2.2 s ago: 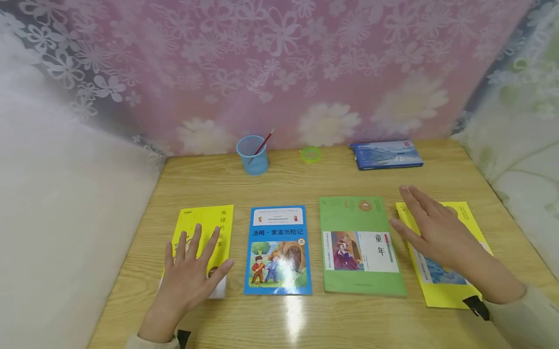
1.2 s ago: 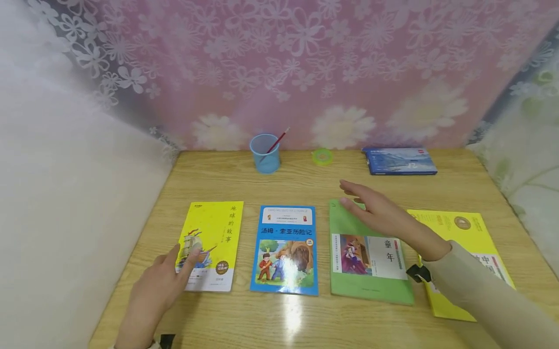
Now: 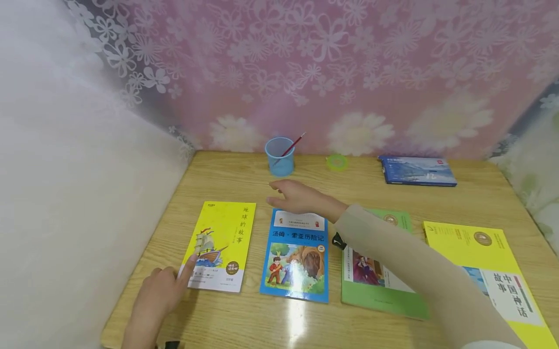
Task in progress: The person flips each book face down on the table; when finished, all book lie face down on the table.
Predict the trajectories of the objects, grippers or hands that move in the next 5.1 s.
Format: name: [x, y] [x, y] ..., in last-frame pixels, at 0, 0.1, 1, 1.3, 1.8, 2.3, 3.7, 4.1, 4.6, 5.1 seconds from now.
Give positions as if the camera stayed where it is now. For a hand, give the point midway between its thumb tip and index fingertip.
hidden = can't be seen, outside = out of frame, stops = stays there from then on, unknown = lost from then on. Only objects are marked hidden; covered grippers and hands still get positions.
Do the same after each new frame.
yellow book with a sailing ship cover: [221, 244] [221, 244] [221, 244] [221, 244] [220, 245] [221, 244] [221, 243] [217, 237] [211, 221] [206, 212]
left hand: [193, 266] [194, 267] [200, 276] [198, 276] [199, 282] [197, 280] [189, 269] [182, 262] [171, 255] [166, 250]
right hand: [274, 192] [270, 193] [254, 209] [252, 211] [256, 210] [257, 209] [260, 205] [258, 202] [256, 192] [259, 188]

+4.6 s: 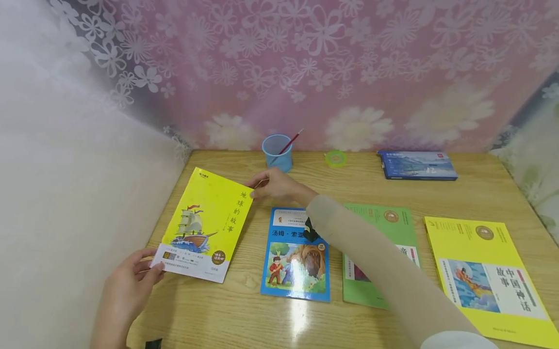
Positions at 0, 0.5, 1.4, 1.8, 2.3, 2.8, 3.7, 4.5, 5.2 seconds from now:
yellow book with a sailing ship cover: [208, 223] [203, 213] [221, 226] [225, 228] [228, 231] [229, 238] [229, 241] stops
left hand: [168, 258] [162, 253] [177, 261] [189, 268] [201, 275] [208, 284] [213, 287] [205, 248] [201, 242]
right hand: [254, 191] [256, 187] [260, 189] [257, 191] [255, 194] [257, 199] [255, 212] [265, 242] [279, 259]

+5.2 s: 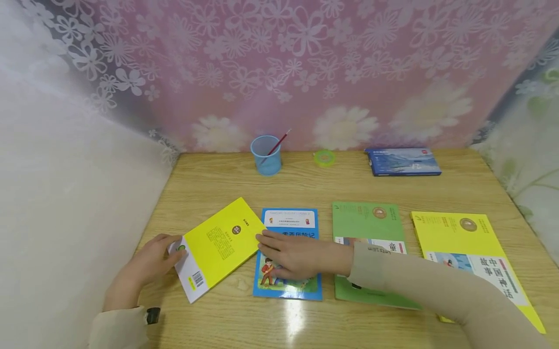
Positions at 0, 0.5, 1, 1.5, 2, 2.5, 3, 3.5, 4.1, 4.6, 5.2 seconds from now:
left hand: [190, 246] [190, 252] [197, 262] [200, 268] [203, 271] [203, 269] [213, 260] [242, 268] [265, 282] stops
right hand: [270, 260] [267, 249] [262, 236] [256, 229] unknown

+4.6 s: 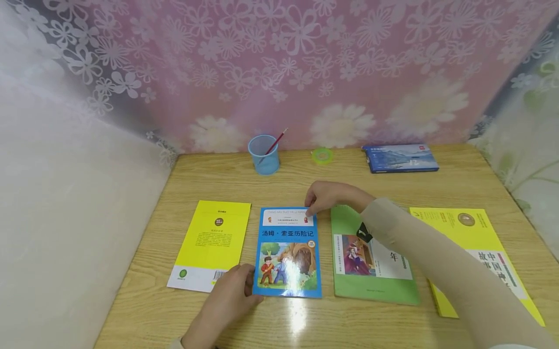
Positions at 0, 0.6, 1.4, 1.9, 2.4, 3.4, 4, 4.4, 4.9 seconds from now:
blue illustrated book: [287, 250] [288, 250] [288, 248] [287, 248] [281, 242] [274, 228] [284, 228] [286, 233] [289, 239]
left hand: [266, 285] [266, 281] [263, 277] [261, 276] [254, 268] [249, 261] [258, 270] [263, 276] [276, 283]
right hand: [312, 212] [312, 214] [311, 214] [314, 212] [312, 207] [313, 197] [310, 194] [311, 200] [309, 204]

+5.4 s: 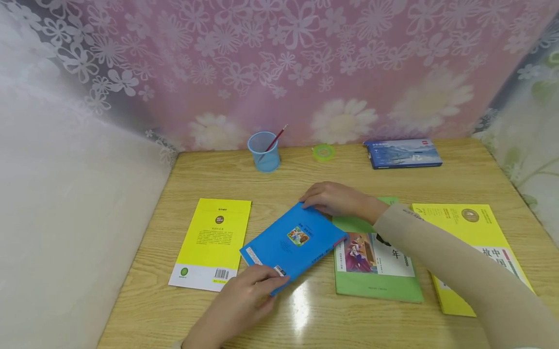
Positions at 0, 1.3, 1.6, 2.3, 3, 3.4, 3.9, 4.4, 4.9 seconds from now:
left hand: [288, 289] [294, 299] [279, 282] [270, 266] [271, 270] [271, 274] stops
right hand: [312, 208] [312, 221] [316, 234] [346, 255] [341, 243] [334, 233] [323, 226] [316, 224] [314, 224]

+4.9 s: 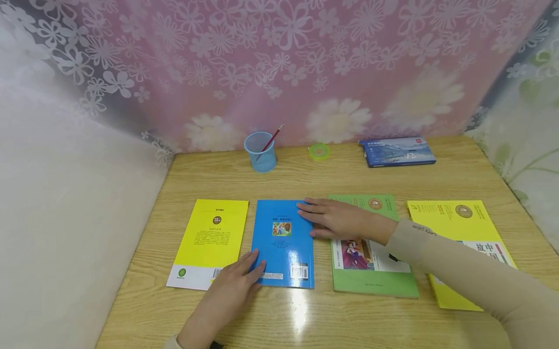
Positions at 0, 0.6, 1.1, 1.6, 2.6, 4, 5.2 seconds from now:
right hand: [311, 223] [311, 223] [311, 223] [330, 211] [387, 199] [390, 202] [392, 197]

